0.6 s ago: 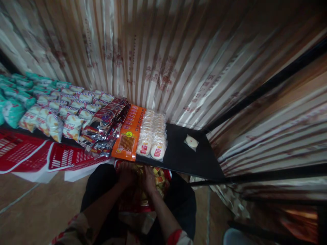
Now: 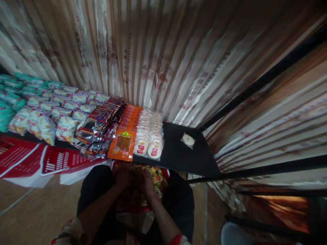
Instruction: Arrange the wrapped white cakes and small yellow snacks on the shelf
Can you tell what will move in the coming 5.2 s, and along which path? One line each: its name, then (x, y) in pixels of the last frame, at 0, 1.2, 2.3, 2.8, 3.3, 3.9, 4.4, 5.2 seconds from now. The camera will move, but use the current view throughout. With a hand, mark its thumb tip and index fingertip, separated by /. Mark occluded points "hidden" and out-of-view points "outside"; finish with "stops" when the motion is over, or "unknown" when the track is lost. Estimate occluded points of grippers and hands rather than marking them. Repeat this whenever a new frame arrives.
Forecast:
wrapped round white cake with red label: (188, 140) (188, 140) (188, 141) (182, 149) (180, 171) (171, 174) (163, 173) (154, 180)
left hand: (130, 173)/(130, 167) (144, 190)/(147, 179) (182, 180)/(188, 176) (178, 173)/(184, 167) (176, 175)/(181, 168) (170, 175)/(172, 172) (160, 170)/(159, 168) (151, 173)/(150, 168)
right hand: (141, 181)/(141, 170) (155, 185)/(150, 184) (189, 146)/(186, 143) (187, 157)/(182, 154) (186, 177)/(182, 178) (179, 174)/(176, 174) (171, 172)/(167, 170) (159, 181)/(156, 178)

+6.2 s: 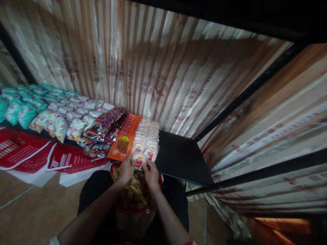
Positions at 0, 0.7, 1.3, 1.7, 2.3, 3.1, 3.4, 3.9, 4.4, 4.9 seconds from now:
wrapped round white cake with red label: (139, 162) (138, 155) (138, 154) (138, 154) (139, 153) stops
left hand: (134, 160)/(134, 155) (133, 155)/(133, 150) (135, 156)/(133, 148) (136, 155)/(134, 148) (136, 154)/(134, 148) (141, 159)/(137, 152) (142, 157)/(135, 147) stops
right hand: (144, 163)/(143, 163) (143, 161)/(143, 157) (144, 161)/(144, 155) (151, 160)/(156, 151) (151, 158)/(159, 150) stops

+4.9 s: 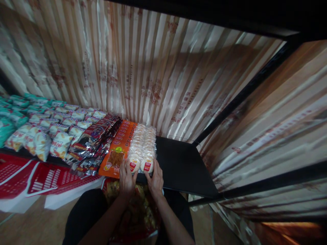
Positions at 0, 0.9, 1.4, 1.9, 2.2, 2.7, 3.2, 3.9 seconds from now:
left hand: (135, 170)/(129, 160) (134, 179)/(135, 168) (132, 180)/(132, 168) (131, 175)/(128, 164) (133, 170)/(128, 160) (134, 169)/(127, 160) (133, 170)/(127, 161) (132, 173)/(127, 163)
right hand: (146, 170)/(155, 160) (149, 176)/(150, 168) (148, 178)/(149, 168) (150, 177)/(150, 168) (150, 174)/(153, 167) (150, 173)/(152, 166) (151, 173)/(152, 169) (151, 176)/(151, 170)

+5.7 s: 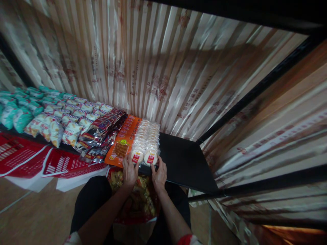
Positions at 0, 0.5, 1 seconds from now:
left hand: (137, 162)/(132, 152) (136, 166)/(135, 159) (137, 163)/(136, 158)

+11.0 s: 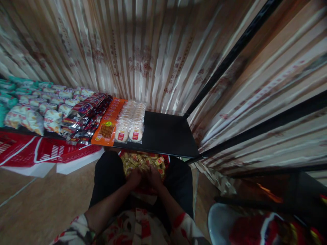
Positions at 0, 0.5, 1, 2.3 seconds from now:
small yellow snack packet: hidden (148, 169) (149, 168) (156, 149)
right hand: (147, 171)/(147, 166) (148, 168)/(146, 166) (151, 168)/(149, 168) (157, 150)/(157, 148)

